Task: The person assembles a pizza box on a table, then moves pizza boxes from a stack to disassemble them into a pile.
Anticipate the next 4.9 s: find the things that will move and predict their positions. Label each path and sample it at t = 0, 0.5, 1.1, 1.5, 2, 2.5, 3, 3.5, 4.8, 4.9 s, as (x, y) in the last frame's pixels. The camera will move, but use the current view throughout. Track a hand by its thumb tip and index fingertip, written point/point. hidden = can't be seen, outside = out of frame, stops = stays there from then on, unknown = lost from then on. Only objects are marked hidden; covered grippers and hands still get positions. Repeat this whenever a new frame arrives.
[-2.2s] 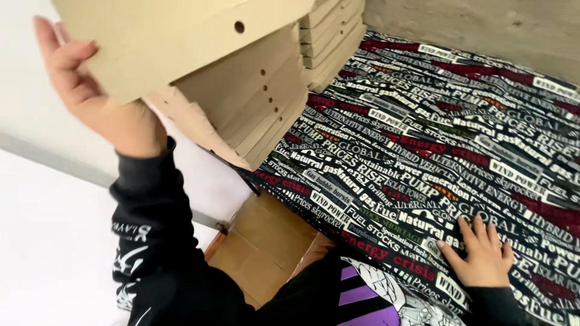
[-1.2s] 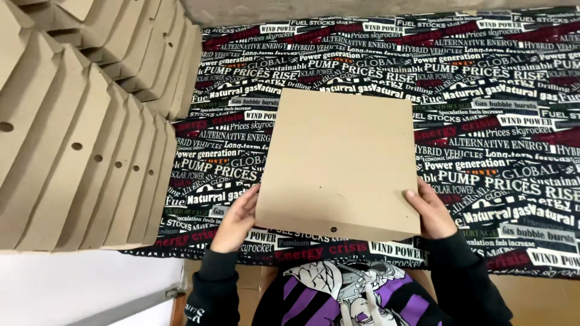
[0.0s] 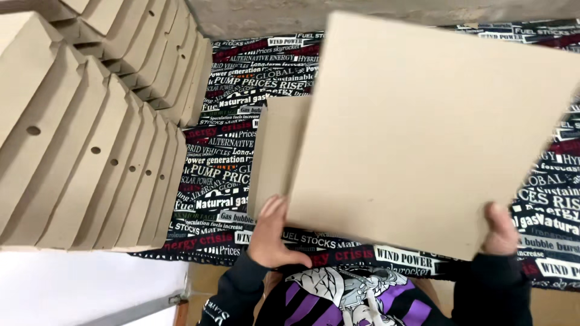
brown cardboard pizza box lid: (430, 136) (437, 143) (445, 150) (464, 155) (465, 152) (461, 156) (449, 165) (427, 173) (446, 166) (446, 167)
brown cardboard pizza box base: (276, 154) (316, 156) (254, 130) (249, 132) stops
left hand: (312, 263)/(300, 195) (308, 220)/(309, 218) (285, 199)/(292, 189) (371, 210)/(378, 203) (389, 227)/(404, 215) (440, 244)/(448, 238) (432, 266)/(437, 250) (364, 114)/(360, 101) (333, 194)/(330, 170) (334, 202)/(332, 182)

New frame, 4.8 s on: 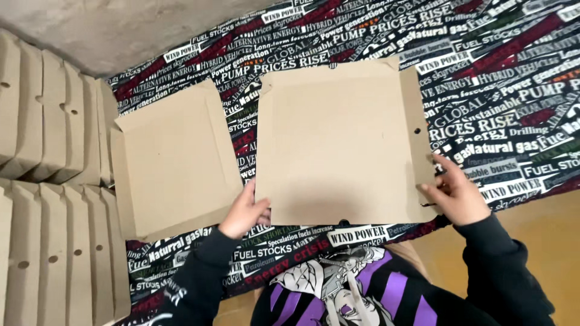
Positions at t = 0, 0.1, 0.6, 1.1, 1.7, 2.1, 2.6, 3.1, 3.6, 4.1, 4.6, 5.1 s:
brown cardboard pizza box lid: (337, 145) (336, 147) (330, 122) (357, 47) (352, 32) (274, 124) stops
brown cardboard pizza box base: (177, 158) (177, 158) (177, 158) (177, 158) (177, 158) (174, 163) (226, 172) (242, 171) (244, 165) (249, 172) (249, 163) (230, 97)
left hand: (270, 196)/(262, 170) (271, 203)/(268, 182) (296, 175)/(290, 160) (292, 182)/(288, 163) (289, 207)/(296, 198) (233, 217)/(216, 199) (286, 228)/(288, 219) (220, 264)/(216, 253) (192, 262)/(187, 260) (184, 271)/(181, 272) (237, 243)/(237, 223) (222, 164)/(225, 143)
right hand: (424, 185)/(435, 153) (432, 180)/(438, 152) (373, 166)/(361, 151) (405, 93)/(391, 80) (400, 85)/(385, 68) (358, 133)/(353, 109) (280, 217)/(266, 196) (274, 223)/(291, 209) (288, 217)/(305, 205) (329, 213)/(319, 191) (325, 237)/(312, 188) (324, 227)/(315, 186)

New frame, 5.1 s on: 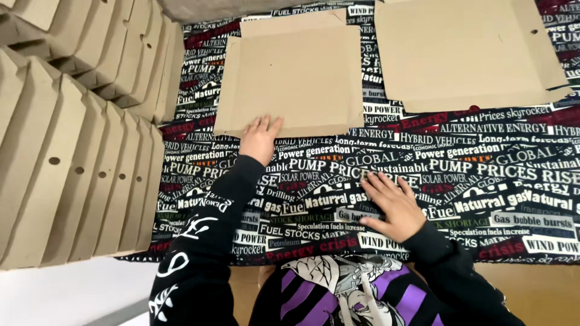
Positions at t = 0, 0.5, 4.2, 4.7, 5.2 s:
brown cardboard pizza box base: (292, 77) (296, 56) (288, 55) stops
left hand: (271, 137)/(281, 119) (289, 112)/(286, 94) outside outside outside

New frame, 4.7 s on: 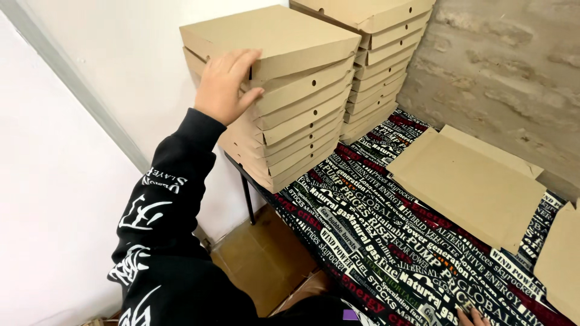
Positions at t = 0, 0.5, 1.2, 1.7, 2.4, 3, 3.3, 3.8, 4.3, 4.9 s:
brown cardboard pizza box lid: (270, 38) (272, 38) (277, 35) (291, 62) (430, 251) (418, 203) (488, 205) outside outside outside
left hand: (260, 90)/(258, 53) (264, 67)/(236, 34) (228, 28)/(203, 39) (227, 80)/(201, 47) (361, 214)/(366, 188) (370, 170)/(373, 157) (411, 178)/(416, 133) (500, 269)/(524, 280) (462, 312)/(461, 315) outside

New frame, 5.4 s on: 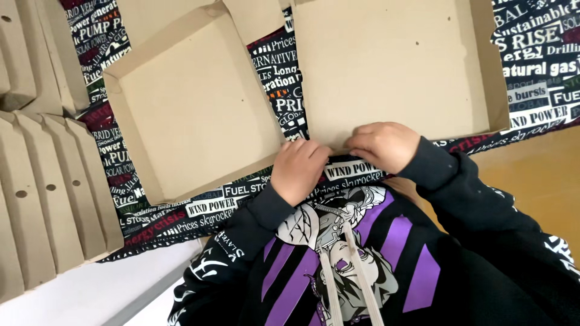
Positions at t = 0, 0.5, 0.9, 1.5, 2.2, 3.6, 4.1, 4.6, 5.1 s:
brown cardboard pizza box lid: (397, 62) (451, 69) (481, 78) (492, 66) (436, 63) (445, 64) outside outside outside
left hand: (329, 153)/(325, 156) (307, 158)/(311, 160) (345, 188)/(348, 190) (298, 103)/(302, 102) (525, 24)/(518, 27) (312, 62)/(298, 58) outside outside outside
right hand: (349, 153)/(350, 149) (415, 158)/(407, 145) (506, 91)/(532, 108) (504, 116)/(510, 109) (541, 39)/(554, 19) (486, 135)/(510, 159) outside (493, 47)/(503, 27) (492, 47)/(498, 32)

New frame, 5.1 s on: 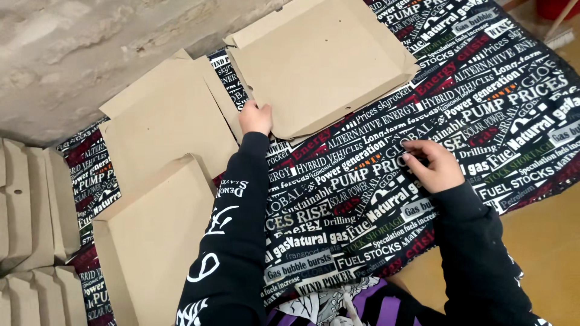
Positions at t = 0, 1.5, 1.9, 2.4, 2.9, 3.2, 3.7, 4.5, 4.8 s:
brown cardboard pizza box lid: (322, 63) (78, 310) stops
brown cardboard pizza box base: (159, 245) (166, 239) (174, 237) (175, 242) (175, 229) (195, 232) (214, 211) (228, 210) (226, 209)
left hand: (267, 104)/(260, 105) (164, 297)/(162, 284) (248, 290)/(245, 283) outside outside outside (126, 278)/(129, 271) outside (202, 323)/outside
right hand: (404, 157)/(406, 144) (335, 201)/(329, 173) (244, 271)/(229, 260) (251, 259)/(241, 247) (210, 303)/(209, 295) (244, 287)/(235, 287) (271, 216)/(254, 226) (242, 302)/(234, 296) (238, 294)/(233, 289)

